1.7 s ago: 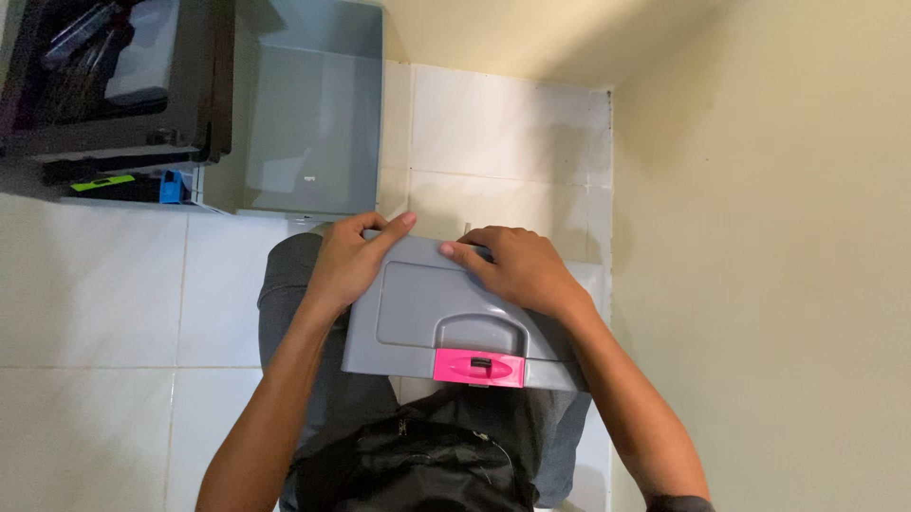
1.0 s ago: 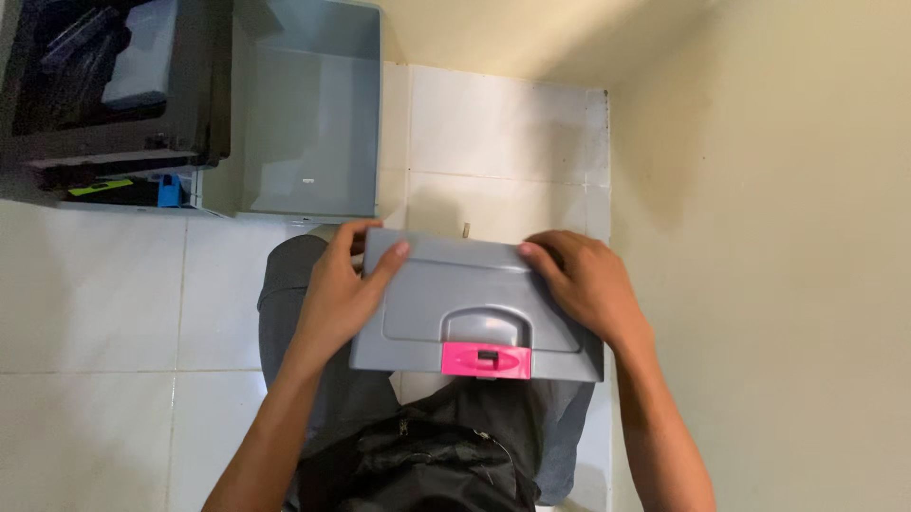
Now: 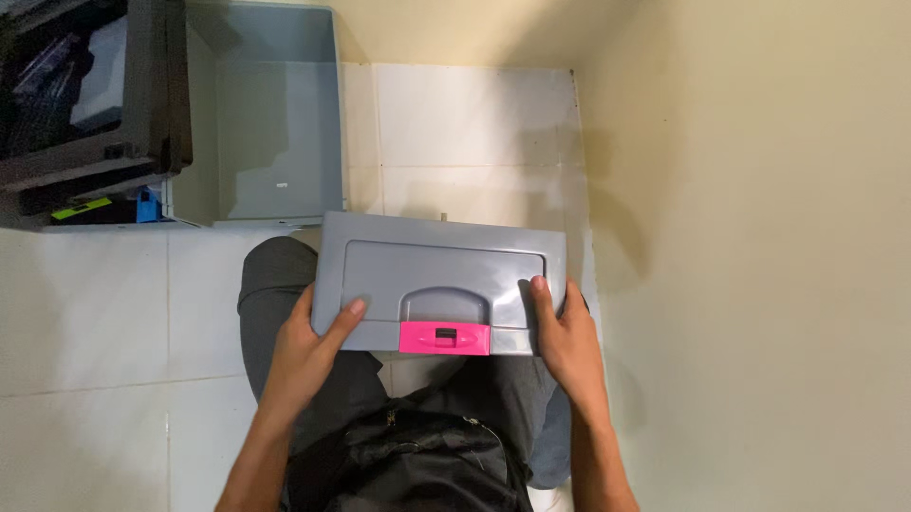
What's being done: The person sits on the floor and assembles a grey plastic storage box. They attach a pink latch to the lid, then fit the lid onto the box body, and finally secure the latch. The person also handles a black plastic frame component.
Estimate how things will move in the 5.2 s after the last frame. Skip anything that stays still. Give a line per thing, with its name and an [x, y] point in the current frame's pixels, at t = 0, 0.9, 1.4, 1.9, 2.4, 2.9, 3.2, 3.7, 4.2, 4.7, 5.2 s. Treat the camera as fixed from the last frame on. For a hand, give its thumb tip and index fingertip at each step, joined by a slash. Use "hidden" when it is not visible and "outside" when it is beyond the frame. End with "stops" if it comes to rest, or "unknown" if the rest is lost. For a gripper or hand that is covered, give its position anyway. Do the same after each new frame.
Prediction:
grey plastic drawer with pink latch: [440, 289] [443, 289] [480, 263] [500, 257] [492, 220] [472, 174] [487, 148] [537, 127] [536, 117] [545, 116] [545, 116]
left hand: [360, 305]/[339, 283] [356, 291]/[348, 278] [362, 283]/[368, 253] [409, 302]/[377, 279] [460, 297]/[424, 268] [422, 253]/[407, 213] [425, 220]/[416, 188] [474, 196]/[464, 168] [482, 178]/[473, 152] [476, 176]/[464, 158] [351, 190]/[348, 169]
right hand: [538, 279]/[551, 277] [468, 360]/[476, 300] [503, 320]/[520, 285] [589, 270]/[607, 279] [554, 279]/[549, 298] [487, 279]/[503, 282] [510, 254]/[511, 226] [550, 226]/[545, 210] [551, 211]/[549, 196] [532, 218]/[533, 182] [421, 213]/[409, 179]

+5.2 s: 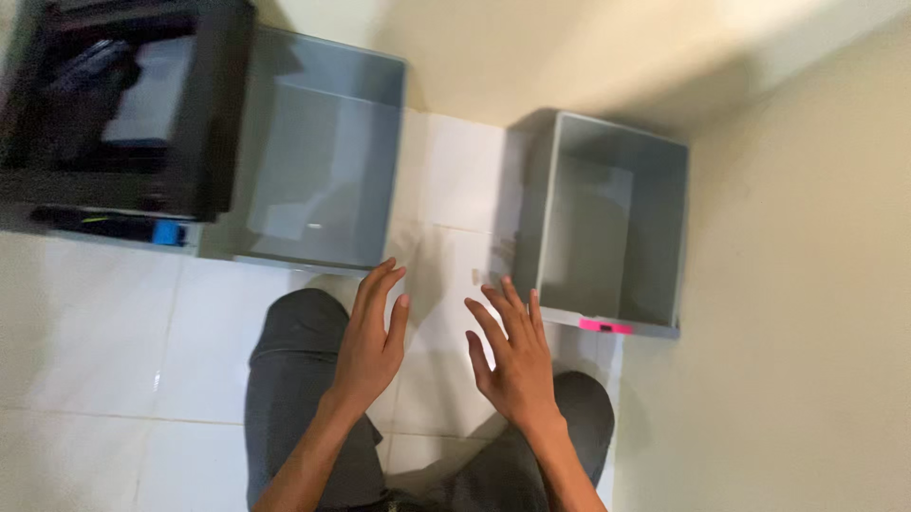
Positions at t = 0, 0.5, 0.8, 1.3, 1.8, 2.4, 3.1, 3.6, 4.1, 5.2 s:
black rectangular plastic frame: [114, 97] [114, 97] [114, 97] [144, 136] [147, 112] [349, 177] [442, 270] [470, 280] [487, 264] [468, 326]
left hand: [404, 299]/[402, 270] [216, 303]/[202, 276] [173, 265]/[134, 232] [204, 258]/[171, 205] [218, 279]/[220, 256] [150, 307]/[70, 267] [283, 343]/[260, 298] [298, 348]/[293, 308] [289, 322]/[289, 283] [319, 356]/[305, 277]
right hand: [471, 333]/[468, 301] [290, 311]/[277, 273] [229, 253]/[228, 217] [254, 233]/[268, 228] [253, 246]/[245, 234] [495, 331]/[484, 308] [588, 403]/[575, 375] [617, 395]/[608, 361] [611, 375]/[624, 350] [648, 407]/[662, 349]

